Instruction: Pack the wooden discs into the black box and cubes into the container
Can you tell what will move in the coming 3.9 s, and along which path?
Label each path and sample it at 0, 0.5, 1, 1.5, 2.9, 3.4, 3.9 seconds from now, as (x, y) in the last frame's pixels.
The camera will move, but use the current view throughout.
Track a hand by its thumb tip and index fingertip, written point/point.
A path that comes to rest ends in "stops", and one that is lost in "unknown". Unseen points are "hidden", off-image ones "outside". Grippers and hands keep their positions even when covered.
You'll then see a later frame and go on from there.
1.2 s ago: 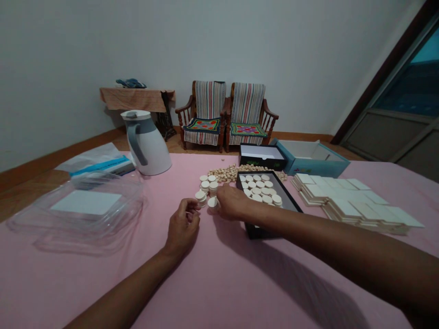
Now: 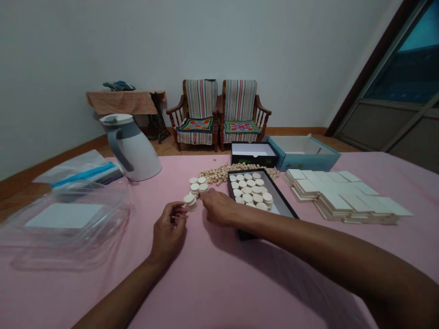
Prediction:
stack of wooden discs: hidden (272, 197) (270, 204) (265, 200) (246, 193) (240, 196) (233, 195)
left hand: (184, 215)/(184, 206) (187, 214)/(186, 205) (190, 217)/(189, 208) (245, 207)/(245, 198) (256, 193)/(254, 186) (234, 185)/(244, 185) (222, 179)/(230, 177)
right hand: (212, 211)/(203, 203) (278, 206)/(270, 198) (274, 214)/(270, 207) (270, 206)/(263, 199) (249, 201)/(239, 192) (243, 208)/(230, 185) (253, 189)/(248, 182)

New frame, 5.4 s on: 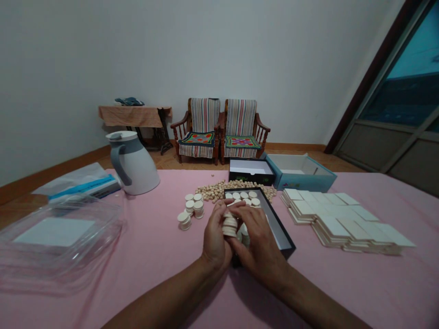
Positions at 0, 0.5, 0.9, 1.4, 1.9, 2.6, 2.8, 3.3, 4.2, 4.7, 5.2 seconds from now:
stack of wooden discs: (230, 225) (252, 221) (254, 220) (256, 223) (273, 231) (261, 238) (259, 240) (256, 244) (251, 246) stops
left hand: (229, 206)/(230, 203) (250, 213)/(246, 200) (260, 220)/(254, 207) (265, 226)/(258, 212) (224, 226)/(224, 215) (206, 247)/(206, 234) (207, 249)/(208, 235) (206, 252)/(209, 239) (207, 250)/(210, 239) (207, 248)/(210, 238) (185, 233)/(186, 228)
right hand: (234, 234)/(228, 215) (255, 232)/(248, 214) (259, 230)/(252, 211) (262, 234)/(255, 217) (279, 236)/(273, 223) (262, 247)/(264, 239) (258, 247)/(263, 242) (257, 251)/(262, 247) (264, 245)/(262, 246) (269, 250)/(266, 263) (250, 225)/(243, 229)

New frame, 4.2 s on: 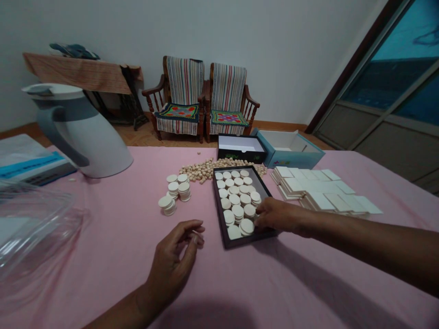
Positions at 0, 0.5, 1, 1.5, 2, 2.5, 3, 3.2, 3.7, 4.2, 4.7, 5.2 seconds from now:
stack of wooden discs: (185, 191) (185, 191) (185, 191) (182, 191) (184, 195) (185, 198) hidden hidden hidden (258, 205) (257, 210) (258, 212)
left hand: (196, 239)/(199, 226) (197, 237)/(200, 225) (168, 223)/(169, 217) (148, 211)/(142, 200) (151, 209)/(145, 200) (152, 209)/(145, 200) (152, 209)/(147, 200) (153, 208)/(146, 200) (156, 207)/(149, 198) (158, 206)/(150, 199) stops
right hand: (260, 227)/(256, 227) (265, 232)/(261, 245) (247, 209)/(239, 214) (184, 204)/(188, 195) unknown

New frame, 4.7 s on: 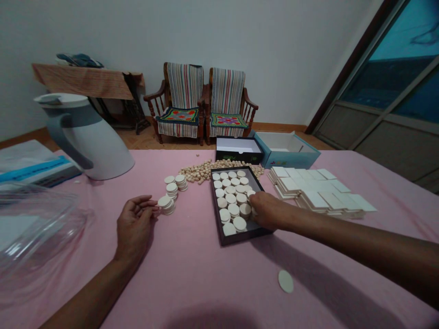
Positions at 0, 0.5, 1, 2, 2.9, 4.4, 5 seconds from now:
left hand: (157, 207)/(151, 199) (157, 206)/(151, 198) (157, 208)/(150, 197) (164, 209)/(156, 199) stops
right hand: (257, 217)/(253, 209) (259, 215)/(251, 202) (280, 224)/(273, 235) (263, 193)/(255, 188) (257, 199)/(252, 195) (261, 197)/(252, 192) (264, 198)/(254, 194)

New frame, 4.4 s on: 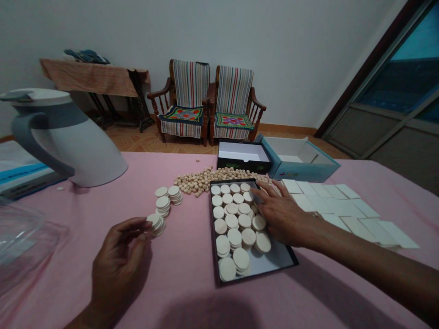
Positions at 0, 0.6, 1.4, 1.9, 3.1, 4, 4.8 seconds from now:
left hand: (150, 233)/(144, 224) (150, 232)/(144, 224) (150, 232)/(144, 224) (150, 233)/(143, 224) (149, 233)/(143, 224) (149, 234)/(144, 224) (147, 249)/(146, 233)
right hand: (271, 223)/(260, 213) (275, 226)/(262, 218) (270, 220)/(261, 222) (260, 213)/(260, 207) (267, 222)/(262, 227) (261, 216)/(259, 219) (269, 212)/(266, 219)

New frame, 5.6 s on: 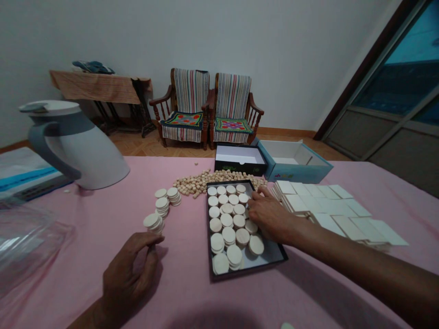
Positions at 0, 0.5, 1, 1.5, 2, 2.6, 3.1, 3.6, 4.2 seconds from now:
right hand: (258, 220)/(256, 222) (259, 215)/(259, 220) (250, 212)/(252, 216) (258, 201)/(256, 204) (255, 204)/(251, 203) (254, 208)/(251, 204) (244, 186)/(241, 185) (256, 208)/(259, 215) (252, 207)/(252, 213)

